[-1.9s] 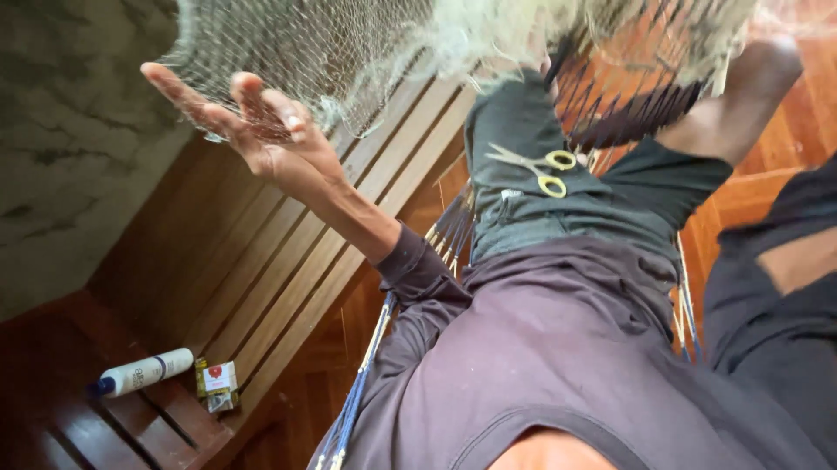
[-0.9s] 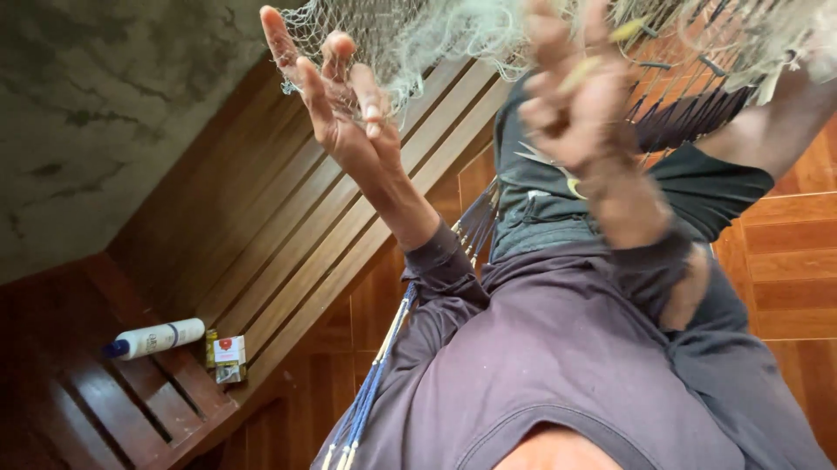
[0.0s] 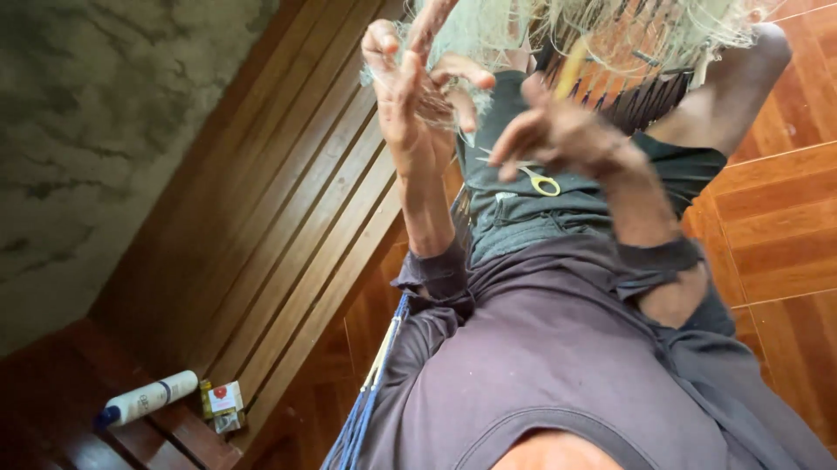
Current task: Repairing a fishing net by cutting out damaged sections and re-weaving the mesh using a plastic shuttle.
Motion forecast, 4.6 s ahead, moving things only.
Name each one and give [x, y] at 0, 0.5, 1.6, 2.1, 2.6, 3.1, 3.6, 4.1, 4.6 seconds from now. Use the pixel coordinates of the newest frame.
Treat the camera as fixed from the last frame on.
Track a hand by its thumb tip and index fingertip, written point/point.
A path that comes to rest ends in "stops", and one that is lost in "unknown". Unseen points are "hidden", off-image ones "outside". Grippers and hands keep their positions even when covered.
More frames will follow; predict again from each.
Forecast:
pale green fishing net: [504, 29] [488, 42] [484, 46] [472, 48] [477, 48] [471, 39] [460, 49] [457, 60] [441, 59]
yellow plastic netting shuttle: [569, 73] [636, 42] hidden [684, 24] [588, 23] [534, 44] [504, 60] [476, 61] [480, 66]
left hand: [409, 53]/[404, 47] [355, 65]/[310, 36] [353, 56]/[304, 21] [376, 55]/[307, 34] [371, 56]/[295, 32] [389, 60]/[305, 27] [383, 64]/[330, 45] [373, 71]/[378, 69] [343, 84]/[376, 78]
right hand: [526, 82]/[496, 164] [619, 14]/[609, 44] outside [653, 4]/outside [593, 38]/[571, 19] [549, 60]/[540, 43] [516, 67]/[514, 57] [486, 70]/[484, 58] [477, 80]/[478, 72]

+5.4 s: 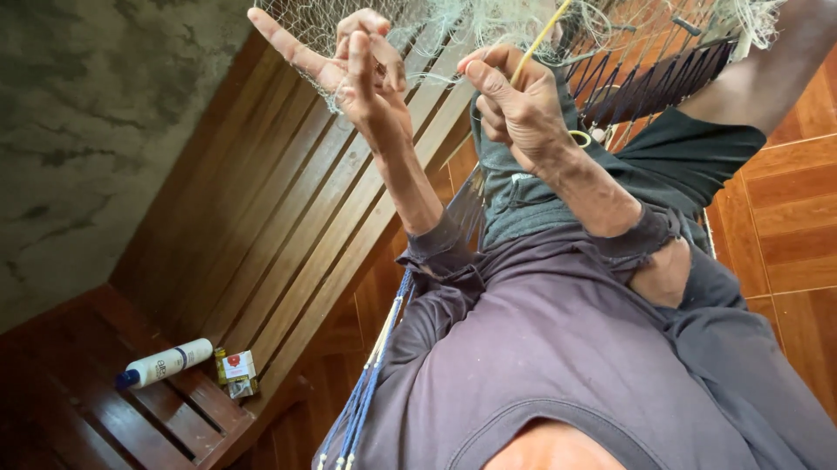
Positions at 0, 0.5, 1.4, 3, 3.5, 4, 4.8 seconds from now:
pale green fishing net: [497, 23] [491, 30] [448, 18] [451, 57] [469, 49] [484, 24] [440, 51]
yellow plastic netting shuttle: [536, 46] [526, 53] outside hidden hidden [585, 7] [530, 18]
left hand: [358, 31]/[258, 19] [367, 23]/[250, 22] [359, 30]/[270, 9] [329, 45]/[254, 47] [358, 43]/[346, 12] [373, 25]/[394, 24] [314, 62]/[338, 60]
right hand: [471, 69]/[465, 74] [461, 81]/[457, 86] outside unknown

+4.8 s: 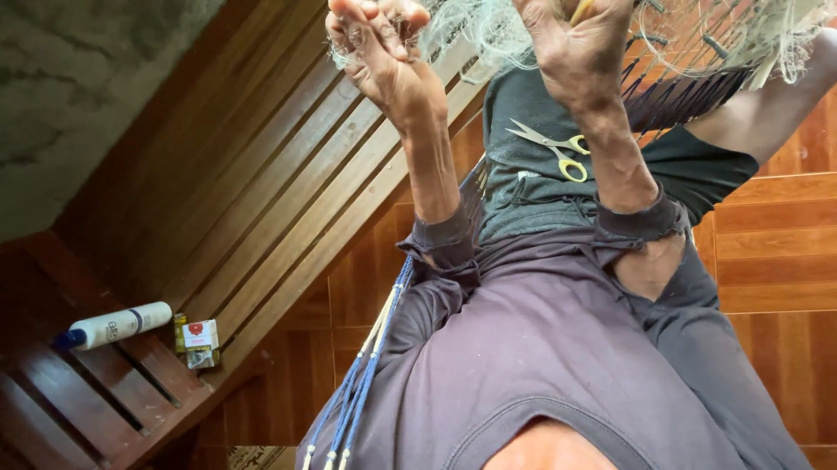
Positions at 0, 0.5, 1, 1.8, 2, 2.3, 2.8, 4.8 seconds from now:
pale green fishing net: [484, 29] [501, 35] [504, 35] [493, 31] [494, 18] [495, 15] [489, 20] [494, 33]
left hand: [347, 16]/[373, 18] [355, 19]/outside [369, 12]/[379, 11] [375, 1]/outside [400, 29]/outside [404, 1]/[425, 6] [386, 10]/[371, 20] [375, 18]/outside
right hand: outside/[573, 31] outside/[571, 18] outside/[564, 27] outside/[581, 46] outside/[563, 48] outside/[545, 29] outside outside

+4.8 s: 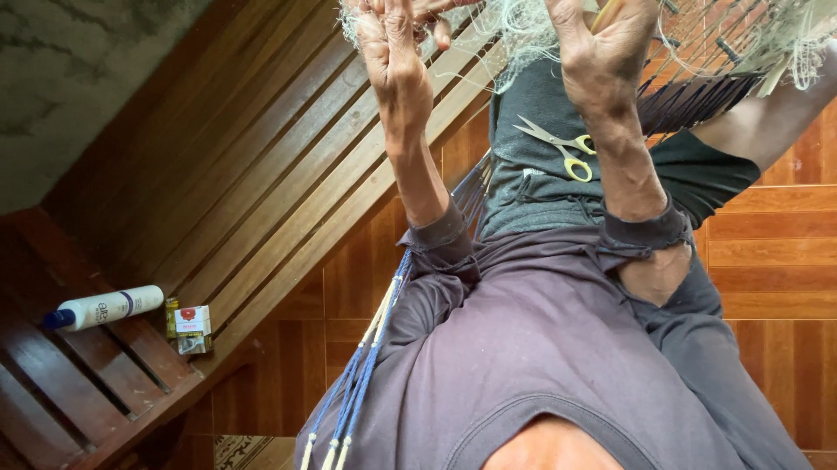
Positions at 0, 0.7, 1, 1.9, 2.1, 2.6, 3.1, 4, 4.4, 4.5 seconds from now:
pale green fishing net: [517, 26] [530, 22] [531, 24] [545, 17] [544, 13] [533, 19] [534, 24] [538, 23] [523, 23] [523, 26]
yellow plastic netting shuttle: [607, 16] hidden hidden [610, 59] [594, 55] [586, 59] [582, 55] [551, 91] stops
yellow-handled scissors: [557, 142] [557, 142] [557, 142] [557, 142] [557, 142] [557, 142] [557, 142] [557, 142] [564, 153] [565, 157]
left hand: [396, 3]/outside [395, 7]/outside [389, 3]/outside outside/[371, 17] outside/[370, 13] outside/[371, 13] [378, 0]/[369, 10] [378, 3]/outside [373, 9]/outside [368, 9]/[357, 12]

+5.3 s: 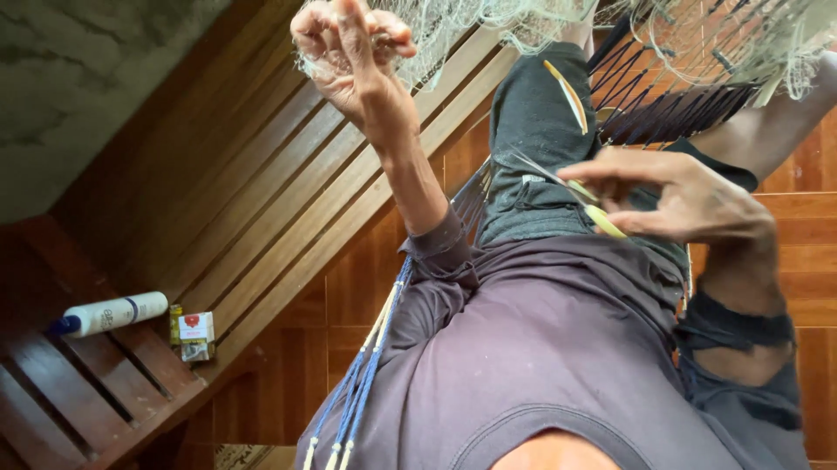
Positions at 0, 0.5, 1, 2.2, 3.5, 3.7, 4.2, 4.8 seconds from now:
pale green fishing net: [523, 20] [520, 15] [509, 28] [515, 36] [507, 31] [505, 25] [503, 19] [510, 23]
yellow-handled scissors: [568, 187] [497, 131] [493, 113] [482, 114] [460, 128] [457, 123] [458, 113] [466, 107]
left hand: [347, 14]/[344, 20] [346, 25]/[347, 30] [369, 24]/outside [375, 23]/[364, 13] [364, 27]/[356, 29] [364, 22]/[357, 33] [372, 20]/[367, 31] [382, 20]/[375, 33]
right hand: [597, 225]/[557, 176] [530, 173]/[500, 127] [508, 160]/[489, 125] [501, 135]/[477, 113] [484, 164]/[458, 147] [484, 155]/[453, 144] [490, 139]/[449, 134] [492, 131]/[452, 128]

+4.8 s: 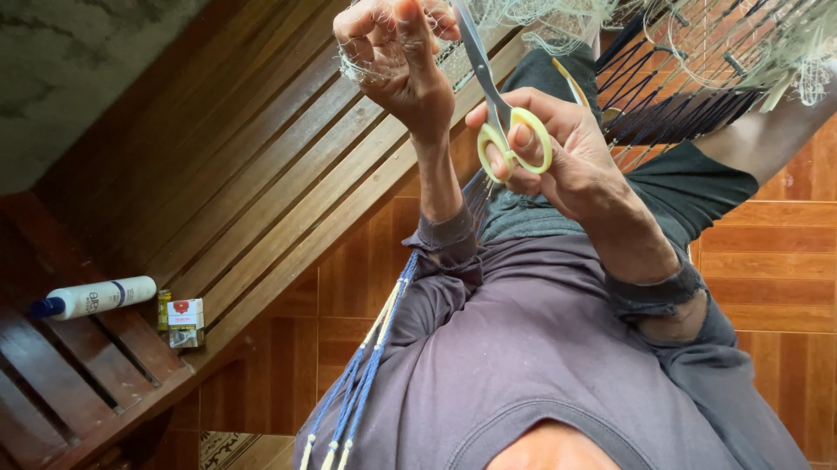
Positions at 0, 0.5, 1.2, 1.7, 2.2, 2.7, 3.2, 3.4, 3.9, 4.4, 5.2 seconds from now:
pale green fishing net: [543, 18] [543, 19] [541, 18] [545, 15] [542, 20] [471, 43] [479, 46] [457, 60] [462, 44] [459, 55] [460, 56]
yellow-handled scissors: [496, 104] [496, 105] [505, 118] [496, 113] [524, 92] [537, 36] [590, 46] [536, 34] [589, 38] [583, 42] [590, 44]
left hand: [409, 8]/[400, 21] [410, 5]/[401, 20] [367, 1]/[365, 15] outside/[373, 11] [370, 5]/[365, 12] [375, 12]/[372, 10] [385, 21]/[381, 36] [378, 20]/[366, 25] [399, 18]/[381, 41] [389, 18]/[373, 33] [391, 20]/[386, 55]
right hand: [518, 131]/[472, 125] [514, 135]/[472, 126] [517, 152]/[490, 132] [509, 148]/[480, 128] [514, 120]/[520, 75] [562, 64]/[570, 15] [599, 31]/[597, 21] [585, 42]/[570, 14] [603, 25]/[605, 5] [592, 26]/[602, 18] [605, 42]/[592, 26]

